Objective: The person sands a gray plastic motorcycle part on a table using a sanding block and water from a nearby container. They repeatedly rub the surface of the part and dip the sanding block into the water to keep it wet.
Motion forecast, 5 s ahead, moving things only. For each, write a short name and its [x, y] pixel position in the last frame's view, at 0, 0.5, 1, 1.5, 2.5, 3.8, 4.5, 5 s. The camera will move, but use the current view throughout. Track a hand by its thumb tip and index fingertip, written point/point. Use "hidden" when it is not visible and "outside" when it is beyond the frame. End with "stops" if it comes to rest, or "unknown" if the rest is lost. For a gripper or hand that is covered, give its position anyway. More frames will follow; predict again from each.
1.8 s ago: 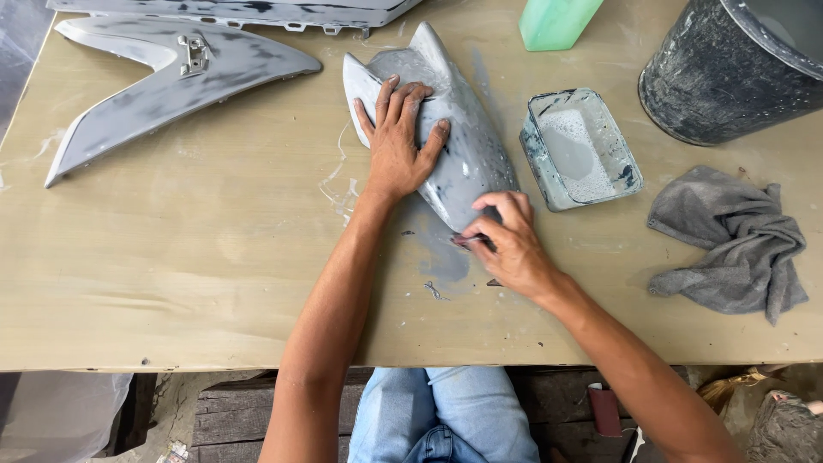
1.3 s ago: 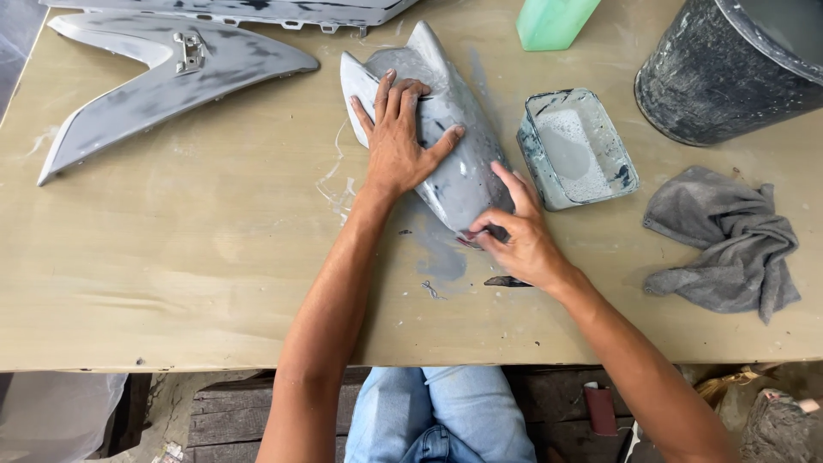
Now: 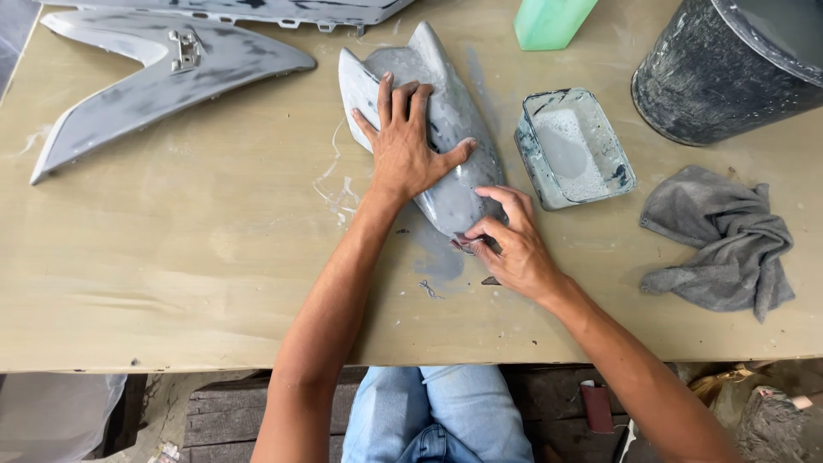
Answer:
small folded sandpaper piece: [462, 243] [447, 239] [439, 235] [433, 233] [454, 238] [438, 222] [445, 236] [434, 229]
right hand: [475, 245]/[472, 238] [453, 241]/[458, 236] [445, 237]/[449, 231] [444, 234]/[446, 231] [463, 244]/[465, 237] [443, 225]/[449, 219] [453, 237]/[455, 230] [437, 228]/[444, 225]

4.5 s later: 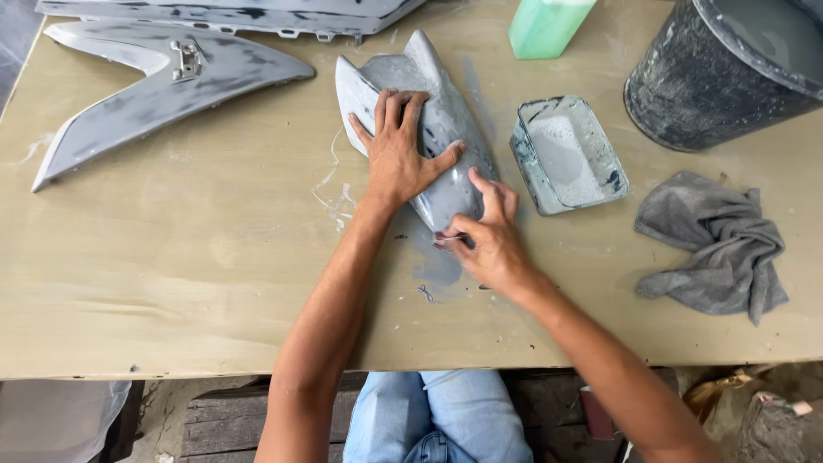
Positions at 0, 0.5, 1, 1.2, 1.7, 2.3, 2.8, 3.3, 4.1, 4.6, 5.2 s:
small folded sandpaper piece: [442, 239] [432, 232] [435, 235] [461, 247] [465, 245] [444, 230] [442, 226] [436, 221] [469, 240] [438, 222] [443, 228]
left hand: [464, 148]/[428, 95] [462, 144]/[427, 94] [464, 146]/[427, 95] [464, 144]/[428, 95] [465, 145]/[428, 96] [460, 148]/[427, 96] [458, 148]/[424, 96] [460, 145]/[424, 94] [460, 146]/[426, 96] [457, 145]/[426, 97] [436, 127]/[423, 98]
right hand: [451, 239]/[452, 233] [434, 231]/[441, 228] [439, 232]/[447, 228] [465, 244]/[470, 241] [466, 238]/[472, 238] [450, 230]/[453, 226] [450, 226]/[455, 224] [436, 220]/[445, 221] [465, 241]/[476, 237] [436, 219]/[448, 216] [446, 230]/[454, 226]

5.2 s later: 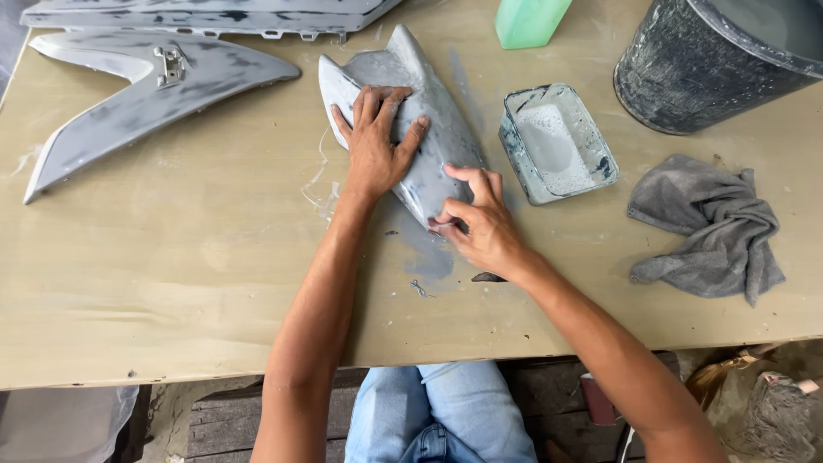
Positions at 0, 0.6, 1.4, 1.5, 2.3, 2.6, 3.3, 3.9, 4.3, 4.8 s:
small folded sandpaper piece: [436, 224] [429, 222] [422, 209] [436, 225] [413, 202] [427, 218] [413, 196] [432, 214] [522, 156] [537, 144]
left hand: [426, 122]/[411, 94] [410, 112]/[414, 97] stops
right hand: [439, 226]/[447, 221] [432, 222]/[438, 219] [426, 209]/[437, 212] [443, 230]/[450, 230] [410, 199]/[425, 200] [424, 219]/[436, 216] [408, 196]/[423, 196] [427, 211]/[441, 211] [527, 153]/[531, 152] [542, 151]/[540, 137]

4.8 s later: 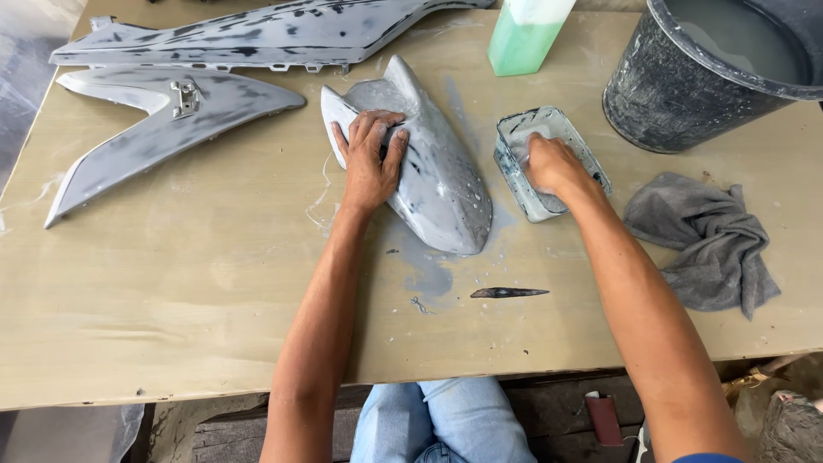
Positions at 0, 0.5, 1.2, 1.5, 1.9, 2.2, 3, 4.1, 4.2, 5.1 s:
small folded sandpaper piece: [530, 159] [529, 156] [542, 157] [536, 145] [432, 169] [427, 159] [417, 169] [452, 228] [454, 232] [435, 249]
right hand: [535, 166]/[533, 153] [525, 153]/[530, 159] [542, 158]/[541, 150] [546, 147]/[532, 133] [438, 164]/[437, 151] [443, 179]/[422, 163] [412, 221]/[403, 174] [456, 250]/[447, 239] [453, 244]/[448, 235] [440, 247]/[440, 242]

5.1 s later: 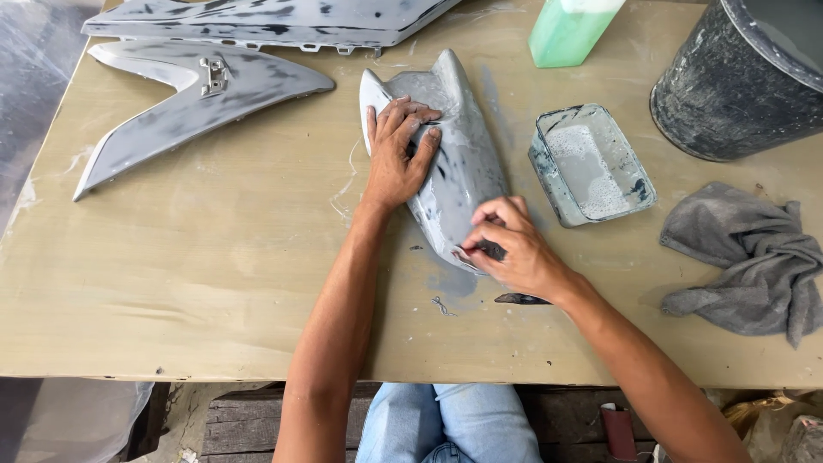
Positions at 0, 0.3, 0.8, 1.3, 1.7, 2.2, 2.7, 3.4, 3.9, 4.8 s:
small folded sandpaper piece: [462, 252] [439, 213] [433, 236] [452, 245] [455, 258] [463, 228] [462, 220] [473, 248] [470, 228] [470, 221]
right hand: [467, 250]/[468, 245] [441, 212]/[454, 203] [428, 240]/[467, 160] [447, 254]/[474, 162] [449, 263]/[475, 165] [456, 231]/[480, 157] [459, 225]/[478, 157] [468, 258]/[485, 167] [471, 222]/[466, 207] [455, 289]/[457, 233]

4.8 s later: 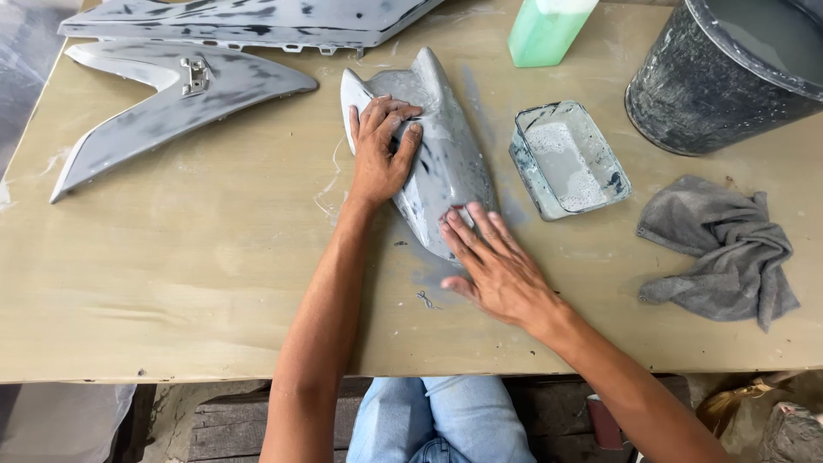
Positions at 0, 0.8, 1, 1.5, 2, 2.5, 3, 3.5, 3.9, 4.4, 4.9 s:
small folded sandpaper piece: [455, 216] [449, 220] [434, 201] [432, 201] [431, 195] [437, 208] [450, 225] [462, 240] [440, 208] [432, 199] [457, 201]
right hand: [443, 283]/[443, 227] [458, 243]/[435, 227] [443, 229]/[421, 209] [437, 262]/[424, 210] [436, 254]/[422, 202] [445, 266]/[427, 216] [453, 281]/[440, 233] [465, 300]/[453, 250] [440, 266]/[430, 217] [434, 255]/[425, 209] [451, 255]/[447, 208]

